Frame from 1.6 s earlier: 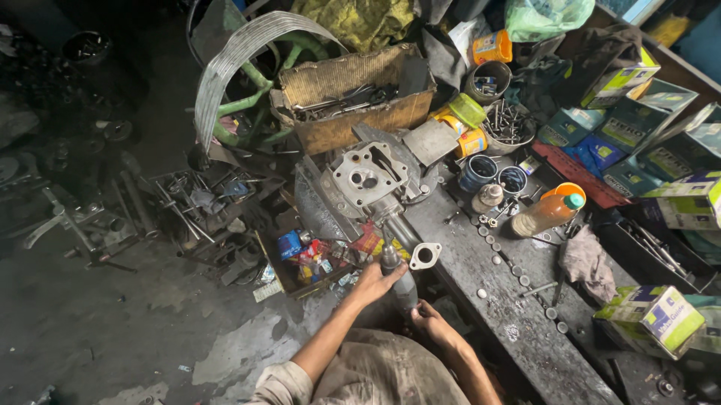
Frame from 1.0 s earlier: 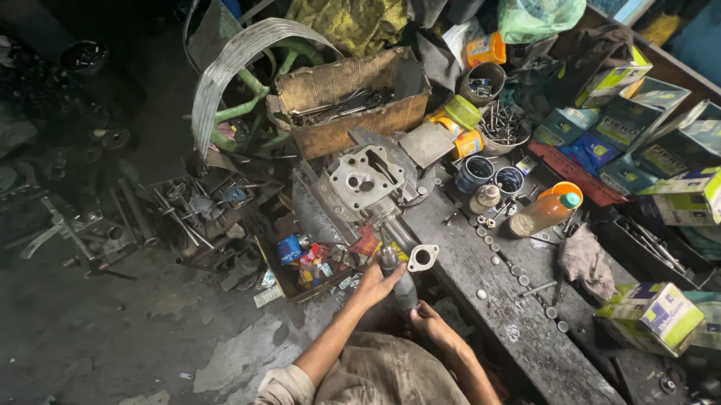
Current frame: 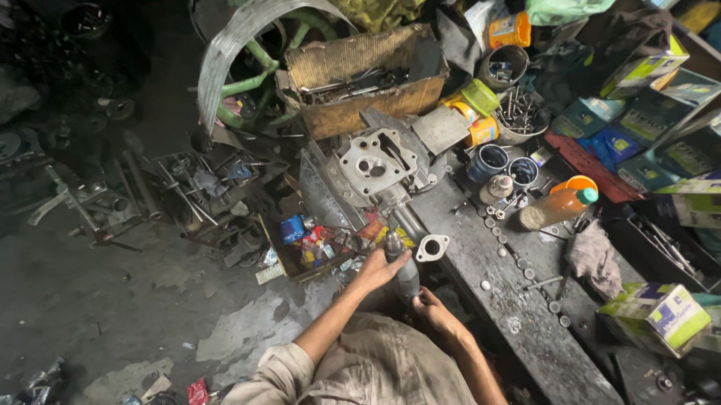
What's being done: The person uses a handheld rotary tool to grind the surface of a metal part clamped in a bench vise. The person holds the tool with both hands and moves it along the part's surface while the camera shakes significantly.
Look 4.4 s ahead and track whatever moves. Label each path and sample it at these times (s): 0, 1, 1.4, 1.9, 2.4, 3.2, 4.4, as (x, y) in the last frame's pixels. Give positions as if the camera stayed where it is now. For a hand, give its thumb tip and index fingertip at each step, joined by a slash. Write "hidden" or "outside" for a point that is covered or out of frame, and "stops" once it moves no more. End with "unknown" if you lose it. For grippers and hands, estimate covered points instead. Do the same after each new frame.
left hand: (409, 255)/(400, 253) (384, 218)/(386, 213) (385, 218)/(387, 213) (385, 217)/(385, 212) (385, 216)/(382, 208) (385, 220)/(387, 217) (381, 215)/(386, 216)

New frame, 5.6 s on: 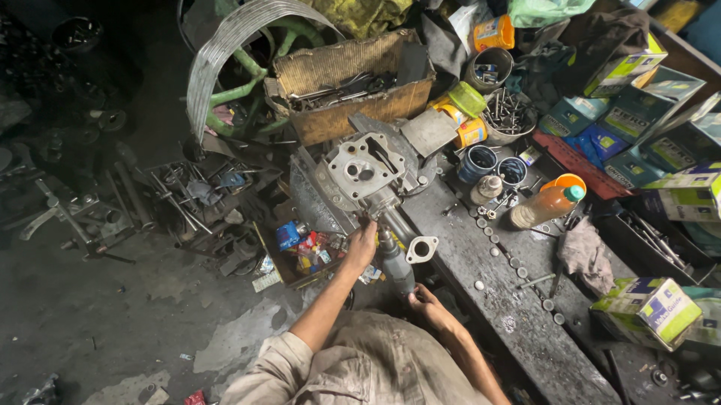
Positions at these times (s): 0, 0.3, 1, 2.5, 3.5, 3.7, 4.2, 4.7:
left hand: (374, 217)/(380, 227) (375, 217)/(380, 226) (387, 245)/(385, 234) (398, 261)/(387, 246) (394, 259)/(380, 239) (392, 259)/(379, 239) (392, 257)/(384, 245) (395, 258)/(389, 246)
right hand: (408, 295)/(404, 289) (408, 296)/(405, 285) (410, 296)/(407, 284) (423, 285)/(406, 296) (404, 295)/(404, 291) stops

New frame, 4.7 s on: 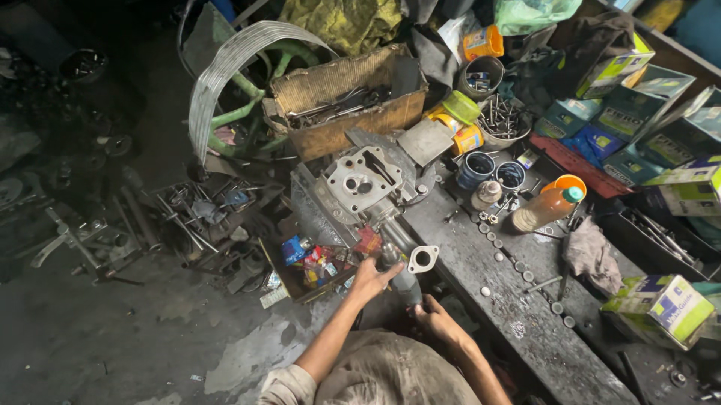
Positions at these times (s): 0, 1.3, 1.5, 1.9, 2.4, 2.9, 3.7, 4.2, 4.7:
gray electric drill: (404, 283) (479, 318) (510, 296) (528, 277) stops
left hand: (399, 267)/(393, 255) (445, 306)/(446, 276) (403, 273)/(399, 255) (374, 256)/(379, 246) (394, 258)/(391, 251) (401, 263)/(397, 253) (397, 263)/(392, 251) (394, 262)/(392, 252) (377, 281)/(385, 280)
right hand: (415, 307)/(410, 300) (457, 358)/(459, 342) (489, 333)/(502, 327) (484, 284)/(493, 279) (397, 232)/(414, 226) (403, 242)/(406, 247) (396, 246)/(391, 248) (393, 248)/(387, 250) (391, 267)/(394, 271)

